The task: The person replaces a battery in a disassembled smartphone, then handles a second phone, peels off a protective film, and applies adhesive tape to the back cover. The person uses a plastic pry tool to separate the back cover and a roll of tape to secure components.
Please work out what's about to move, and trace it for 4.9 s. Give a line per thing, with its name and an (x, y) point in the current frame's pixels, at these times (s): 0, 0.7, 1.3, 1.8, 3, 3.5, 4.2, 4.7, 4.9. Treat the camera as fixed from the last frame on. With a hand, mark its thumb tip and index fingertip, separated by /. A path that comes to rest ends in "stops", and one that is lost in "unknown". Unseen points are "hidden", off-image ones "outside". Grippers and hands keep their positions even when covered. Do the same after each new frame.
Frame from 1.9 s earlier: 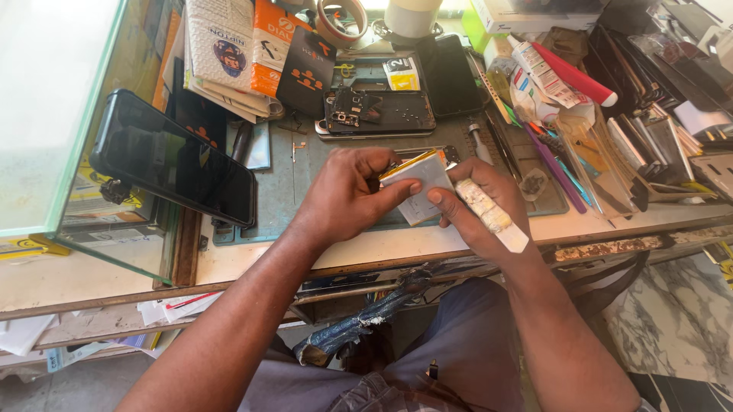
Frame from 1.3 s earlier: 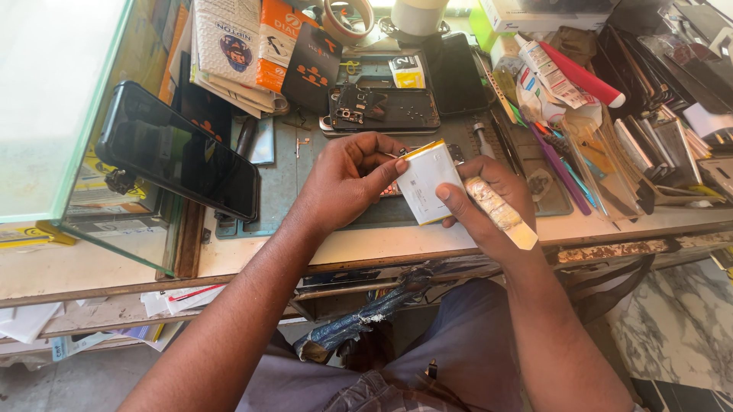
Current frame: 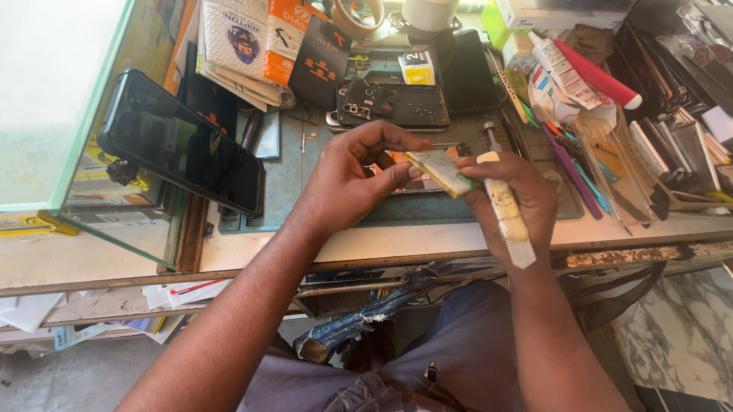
flat phone battery with yellow edges: (442, 172) (459, 156) (452, 151) (446, 159) (441, 162) (437, 160) stops
tape-wrapped flat pry tool: (506, 209) (505, 204) (500, 204) (497, 207) (493, 207) (492, 207) (493, 203) (493, 175) (514, 154)
left hand: (415, 170)/(417, 149) (421, 182)/(423, 140) (410, 171)/(417, 131) (404, 174)/(412, 141) (432, 201)/(418, 135) (419, 195)/(415, 130) (416, 194)/(409, 124) (415, 198)/(403, 123) (414, 196)/(403, 120)
right hand: (453, 186)/(469, 172) (473, 172)/(489, 168) (452, 187)/(480, 165) (441, 193)/(472, 172) (446, 193)/(466, 169) (442, 194)/(463, 172) (468, 169)/(470, 157) (481, 166)/(485, 149) (482, 161)/(487, 158)

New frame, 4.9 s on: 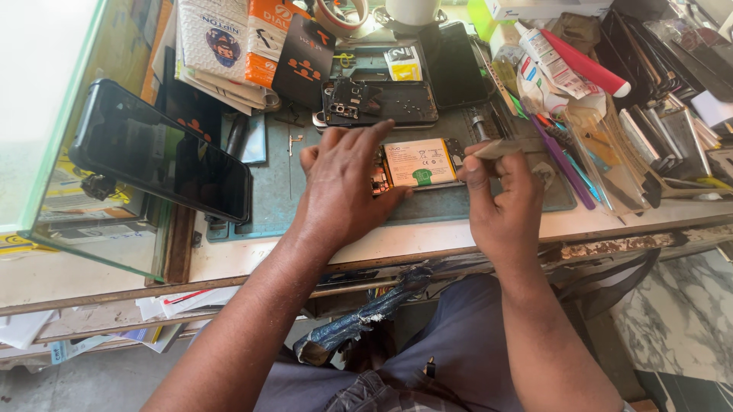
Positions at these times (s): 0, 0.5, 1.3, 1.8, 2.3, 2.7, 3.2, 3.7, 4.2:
tape-wrapped flat pry tool: (495, 150) (540, 126) (523, 124) (507, 125) (502, 134) (483, 155) (490, 169) stops
red and black Vivo smartphone: (452, 65) (452, 65) (452, 65) (452, 65) (452, 65) (452, 65) (452, 65) (452, 65) (477, 34)
left hand: (400, 195)/(385, 119) (317, 121)/(306, 71) (324, 140)/(322, 84) (336, 142)/(351, 113) (348, 146)/(363, 113) (351, 130)/(358, 104) (358, 134)/(364, 110) (347, 132)/(361, 112) (355, 138)/(363, 108)
right hand: (466, 158)/(472, 154) (491, 155)/(480, 157) (477, 158)/(474, 173) (473, 159)/(472, 179) (492, 180)/(512, 195) (495, 183)/(517, 197) (488, 156)/(515, 163) (475, 110)/(453, 53) (512, 56)/(513, 33)

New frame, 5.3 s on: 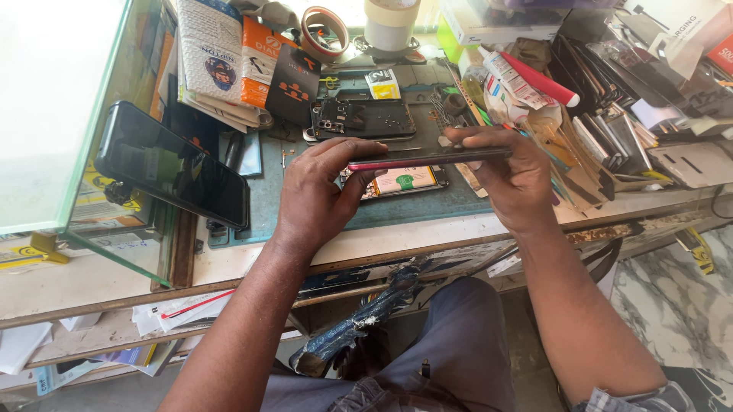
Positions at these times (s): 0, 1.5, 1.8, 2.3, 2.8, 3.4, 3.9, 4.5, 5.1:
tape-wrapped flat pry tool: (470, 177) (470, 177) (470, 177) (470, 177) (470, 177) (470, 177) (470, 177) (457, 153) (443, 149)
red and black Vivo smartphone: (428, 159) (402, 155) (393, 157) (445, 277) (392, 202) (374, 175) (367, 173) (360, 169) (353, 182)
left hand: (379, 170)/(381, 148) (351, 130)/(350, 141) (370, 149)/(350, 103) (436, 302)/(433, 238) (403, 215)/(322, 132) (394, 188)/(304, 118) (398, 190)/(296, 119) (384, 183)/(272, 122) (389, 193)/(280, 127)
right hand: (466, 159)/(469, 143) (468, 145)/(435, 145) (452, 168)/(441, 131) (473, 224)/(472, 214) (454, 284)/(423, 222) (426, 240)/(404, 193) (423, 239)/(401, 190) (465, 165)/(464, 148) (452, 158)/(452, 154)

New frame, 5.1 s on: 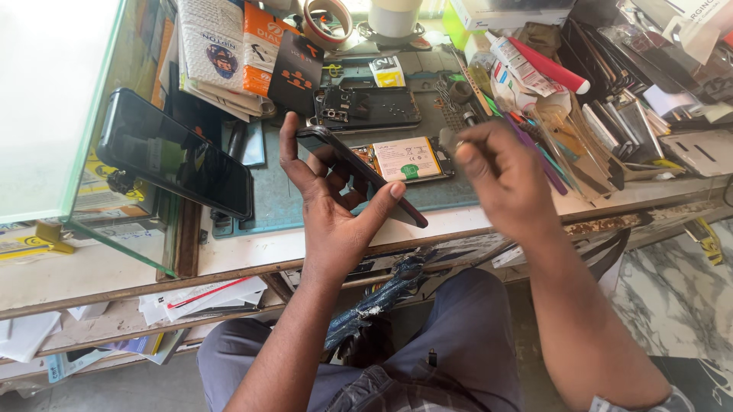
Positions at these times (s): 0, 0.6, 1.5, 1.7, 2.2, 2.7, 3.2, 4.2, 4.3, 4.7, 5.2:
tape-wrapped flat pry tool: (451, 142) (461, 181) (484, 188) (495, 192) (486, 200) (480, 199) hidden hidden hidden hidden hidden
red and black Vivo smartphone: (362, 175) (371, 174) (427, 197) (443, 203) (449, 210) (453, 206) (452, 206) (394, 214) (390, 215) (376, 218) (370, 227)
left hand: (396, 186)/(286, 119) (398, 211)/(327, 116) (415, 233)/(422, 140) (437, 239)/(444, 155) (432, 210)/(452, 173) (434, 213)/(446, 190) (433, 210)/(447, 179) (388, 226)/(380, 199) (385, 228)/(375, 203) (384, 234)/(380, 209) (376, 245)/(371, 221)
right hand: (460, 151)/(460, 148) (459, 198)/(454, 175) (486, 200)/(486, 176) (496, 203)/(496, 181) (488, 209)/(488, 195) (478, 209)/(477, 196) (489, 211)/(480, 186) (473, 214)/(453, 195) (467, 211)/(445, 192) (428, 222)/(411, 200) (410, 228)/(389, 207)

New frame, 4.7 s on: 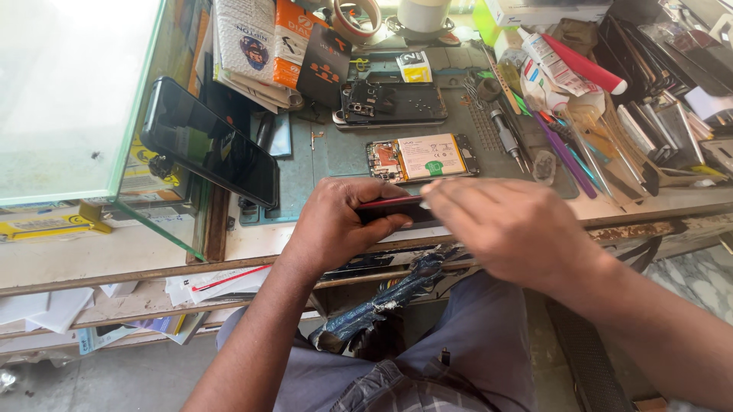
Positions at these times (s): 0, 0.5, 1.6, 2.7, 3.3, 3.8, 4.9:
red and black Vivo smartphone: (399, 209) (392, 219) (385, 221) (428, 212) (477, 179) (497, 197) (453, 204)
left hand: (406, 226)/(403, 201) (398, 236)/(393, 213) (401, 235)/(398, 211) (429, 222)/(417, 196) (474, 198)/(456, 182) (482, 199)/(464, 196) (487, 210)/(461, 199)
right hand: (451, 215)/(435, 192) (433, 220)/(414, 198) (419, 237)/(399, 202) (449, 191)/(451, 169) (500, 177)/(508, 154) (552, 199)/(529, 172) (521, 85)/(520, 81)

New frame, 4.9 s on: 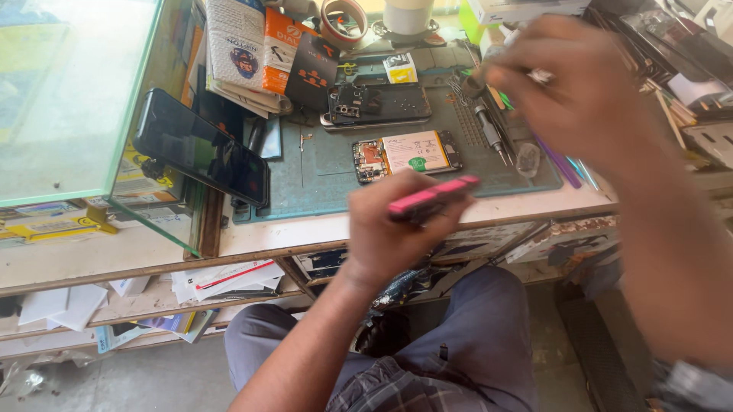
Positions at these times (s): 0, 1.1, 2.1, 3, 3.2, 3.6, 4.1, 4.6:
tape-wrapped flat pry tool: (536, 77) (462, 109) (462, 109) (462, 109) (462, 109) (462, 109) (462, 109) hidden
red and black Vivo smartphone: (433, 200) (348, 273) (274, 276) (370, 129) (371, 123) (362, 113) (381, 82) (382, 82)
black smartphone in a dark case: (202, 148) (202, 148) (257, 102) hidden hidden hidden hidden hidden
left hand: (466, 205)/(441, 195) (386, 263)/(366, 248) (304, 263)/(290, 251) (396, 78)/(393, 65) (409, 88)/(399, 71) (390, 43)/(389, 51) (399, 79)/(369, 45) (393, 96)/(367, 35)
right hand: (494, 80)/(495, 76) (292, 181)/(264, 174) (304, 196)/(319, 105) (455, 183)/(455, 163) (458, 94)/(456, 95) (393, 72)/(370, 62) (407, 64)/(385, 48) (413, 72)/(381, 57)

